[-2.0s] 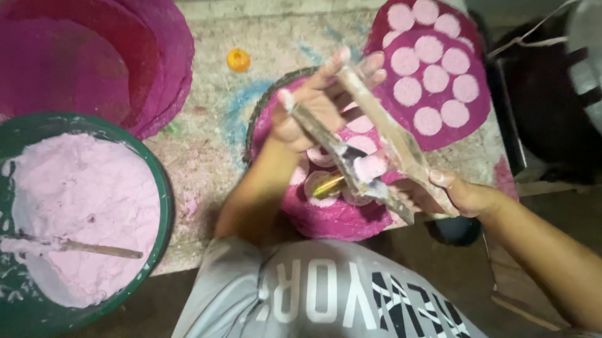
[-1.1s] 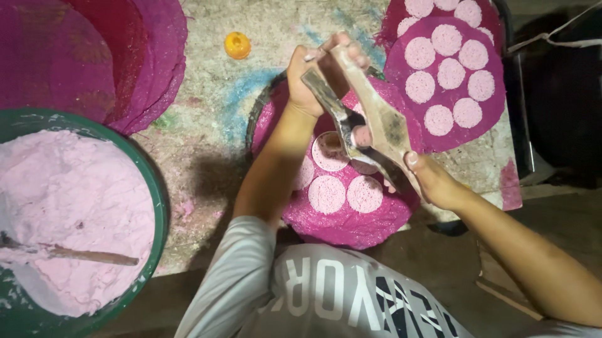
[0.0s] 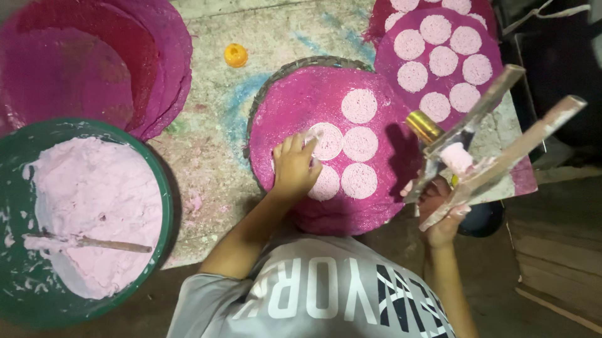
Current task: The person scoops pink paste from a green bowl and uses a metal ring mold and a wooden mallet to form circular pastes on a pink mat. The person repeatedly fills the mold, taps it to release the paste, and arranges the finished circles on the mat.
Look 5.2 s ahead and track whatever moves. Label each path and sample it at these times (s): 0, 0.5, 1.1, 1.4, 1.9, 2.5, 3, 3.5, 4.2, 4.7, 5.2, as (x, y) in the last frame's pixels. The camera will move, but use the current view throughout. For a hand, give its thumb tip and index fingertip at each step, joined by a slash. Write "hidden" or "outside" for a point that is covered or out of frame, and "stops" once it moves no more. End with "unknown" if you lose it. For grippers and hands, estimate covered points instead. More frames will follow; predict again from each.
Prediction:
wooden press with brass cylinder: (466, 164) (479, 170) (462, 162) (470, 108) (490, 141) (326, 166) (296, 142) (296, 131) (303, 131) (312, 136) (427, 136)
white ring mold: (324, 141) (337, 133) (281, 138) (281, 138) (287, 158) (293, 155) (293, 155) (293, 155) (293, 155) (293, 155) (300, 161)
pink mat with paste circles: (334, 148) (334, 148) (338, 146) (338, 137) stops
left hand: (318, 161)/(319, 132) (341, 154)/(318, 107) (253, 137)/(250, 127) (277, 181)/(250, 164) (301, 181)/(289, 132) (229, 116)/(267, 89) (215, 114)/(228, 111) (219, 95)/(235, 96) (238, 93)/(247, 94) (246, 98)/(263, 90) (306, 185)/(298, 132)
right hand: (470, 209)/(426, 171) (481, 219)/(446, 178) (458, 203)/(434, 177) (466, 152)/(449, 129) (485, 189)/(453, 152) (373, 169)/(355, 188) (323, 150)/(342, 171) (322, 140)/(340, 158) (327, 140)/(345, 166) (343, 159)/(337, 160) (446, 182)/(413, 154)

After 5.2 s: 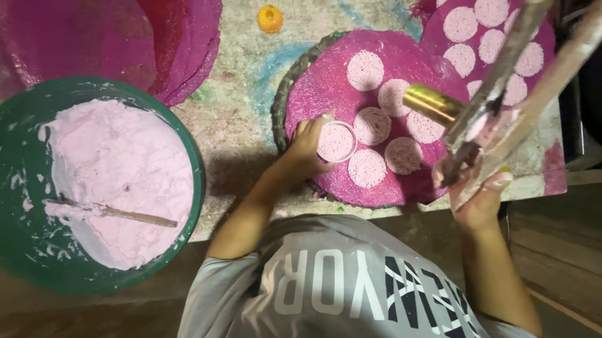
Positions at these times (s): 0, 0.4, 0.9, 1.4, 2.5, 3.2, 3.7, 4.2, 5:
wooden press with brass cylinder: (489, 127) (507, 137) (382, 107) (337, 92) (384, 60) (508, 127) (528, 139) (526, 136) outside
white ring mold: (336, 142) (333, 99) (335, 106) (335, 106) (335, 106) (340, 109) (338, 99) (342, 91) (313, 80)
left hand: (336, 167)/(332, 109) (334, 123)/(326, 70) (293, 25)/(348, 23) (251, 44)/(273, 61) (311, 32)/(329, 34) (343, 124)/(353, 113) (345, 101)/(347, 100) (339, 100)/(350, 96) outside
right hand: (509, 181)/(465, 145) (521, 190)/(488, 149) (424, 121)/(401, 138) (366, 96)/(377, 117) (423, 70)/(430, 85) (519, 166)/(479, 155) (535, 184)/(495, 166) (527, 186)/(489, 171) outside/(219, 311)

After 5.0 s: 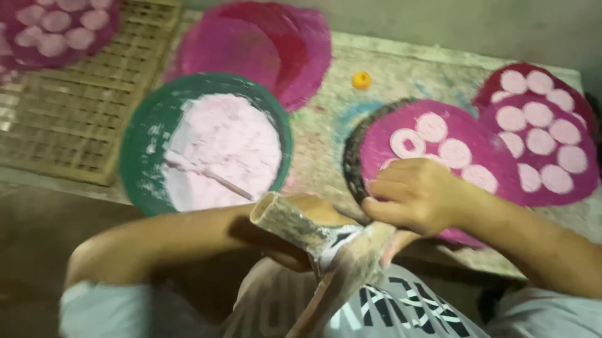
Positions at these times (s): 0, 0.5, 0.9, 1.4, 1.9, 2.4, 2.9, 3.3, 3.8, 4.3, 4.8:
wooden press with brass cylinder: (339, 253) (199, 222) (204, 162) (213, 152) (187, 133) (141, 150) (126, 160) (115, 165) (118, 185) (123, 190) (132, 177)
wooden spatula stick: (214, 177) (214, 177) hidden hidden hidden hidden (274, 190) (329, 177) (304, 184) (166, 210) (151, 182)
left hand: (332, 283)/(362, 269) (179, 198)/(196, 186) (197, 184)/(216, 170) (201, 180)/(212, 167) (193, 155)/(190, 132) (143, 141)/(122, 116) (128, 148)/(110, 122) (113, 157)/(97, 133) (121, 179)/(100, 162) (119, 187)/(103, 163) (133, 176)/(114, 152)
right hand: (378, 257)/(380, 216) (236, 231)/(258, 226) (239, 113)/(227, 98) (241, 139)/(210, 145) (244, 124)/(220, 116) (236, 178)/(230, 168) (315, 216)/(289, 193) (356, 205)/(347, 183) (329, 181)/(330, 175) (189, 207)/(176, 195) (163, 183)/(160, 169)

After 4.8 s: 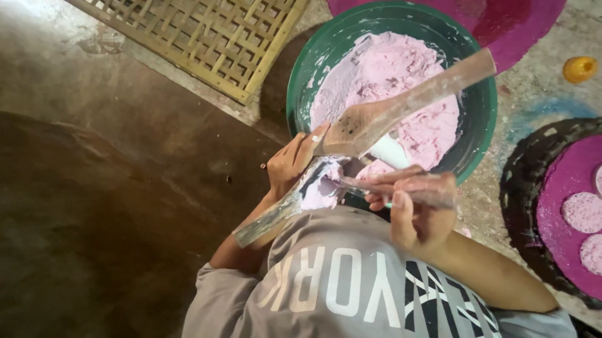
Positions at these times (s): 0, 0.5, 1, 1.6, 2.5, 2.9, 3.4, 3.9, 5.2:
wooden press with brass cylinder: (334, 158) (349, 140) (315, 105) (320, 109) (301, 85) (355, 112) (336, 71) (356, 52) (349, 96)
wooden spatula stick: (390, 191) (400, 176) (493, 159) (459, 195) (396, 162) (436, 114) (429, 97) (424, 97) (436, 140)
left hand: (332, 154)/(324, 123) (335, 133)/(333, 102) (330, 113)/(322, 88) (333, 109)/(321, 91) (316, 99)/(310, 93) (363, 129)/(364, 100) (359, 92)/(344, 53) (371, 76)/(366, 30) (362, 124)/(348, 87)
right hand: (401, 194)/(409, 180) (417, 184)/(416, 170) (530, 160)/(534, 157) (487, 201)/(468, 198) (407, 169)/(391, 155) (491, 121)/(461, 107) (473, 139)/(468, 111) (429, 127)/(431, 101) (504, 178)/(495, 157)

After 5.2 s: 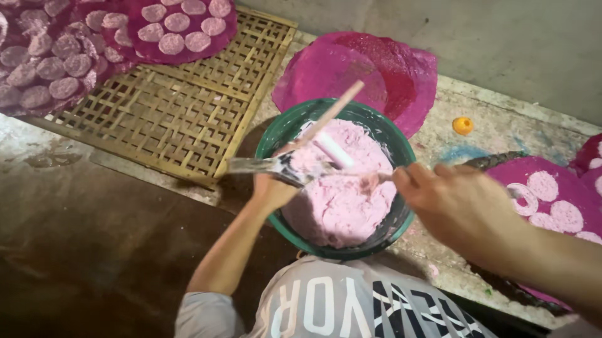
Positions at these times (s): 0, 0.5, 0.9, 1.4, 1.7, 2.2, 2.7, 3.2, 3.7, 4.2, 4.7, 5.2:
wooden press with brass cylinder: (301, 158) (295, 140) (296, 117) (282, 114) (310, 154) (537, 280) (588, 251) (581, 219) (559, 206) (553, 205) outside outside
white ring mold: (522, 199) (522, 199) (522, 199) (522, 199) (522, 199) (522, 199) (522, 199) (522, 199) (522, 199) (517, 209) (537, 211) (521, 199)
wooden spatula stick: (367, 175) (375, 167) (339, 185) (351, 189) (344, 196) (331, 207) stops
left hand: (315, 177)/(299, 152) (307, 156)/(305, 144) (311, 132)/(300, 105) (295, 120)/(270, 95) (330, 186)/(342, 190) (522, 269)/(521, 254) outside (560, 144)/(582, 138) (527, 137)/(540, 139) (497, 172)/(494, 183) (525, 231)/(520, 185) (523, 220)/(518, 177)
right hand: (418, 192)/(408, 179) (399, 182)/(385, 165) (353, 196)/(349, 179) (364, 204)/(357, 188) (402, 196)/(398, 157) outside outside outside/(601, 249) outside/(592, 248) outside/(578, 243) outside outside

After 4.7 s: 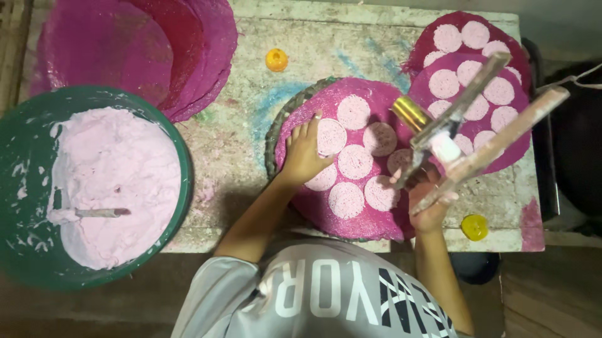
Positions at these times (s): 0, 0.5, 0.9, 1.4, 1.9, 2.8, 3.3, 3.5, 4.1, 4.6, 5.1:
wooden press with brass cylinder: (451, 152) (482, 184) (313, 91) (205, 99) (204, 108) (204, 108) (204, 108) (204, 108) (204, 108) (200, 106) (368, 104)
white ring mold: (328, 137) (311, 127) (255, 203) (255, 203) (255, 203) (255, 203) (255, 203) (255, 203) (255, 203) (243, 201) (307, 175)
pink mat with paste circles: (356, 160) (356, 160) (356, 160) (356, 160) (368, 156) (405, 154) (502, 210) (497, 199) (466, 180) stops
left hand: (332, 157)/(315, 110) (320, 150)/(297, 106) (265, 213)/(237, 173) (277, 202)/(267, 188) (297, 151)/(286, 135) (344, 112)/(343, 109) (475, 148)/(479, 135) (476, 136)/(478, 123) (239, 195)/(222, 180) (231, 199)/(221, 186) (295, 171)/(288, 160)
right hand: (456, 199)/(427, 164) (479, 231)/(449, 187) (313, 143)/(328, 107) (221, 131)/(232, 97) (438, 142)/(442, 136) (504, 152)/(501, 151) (587, 245)/(588, 243) (564, 243)/(576, 239) (332, 145)/(331, 126) (214, 144)/(220, 101) (346, 161)/(366, 119)

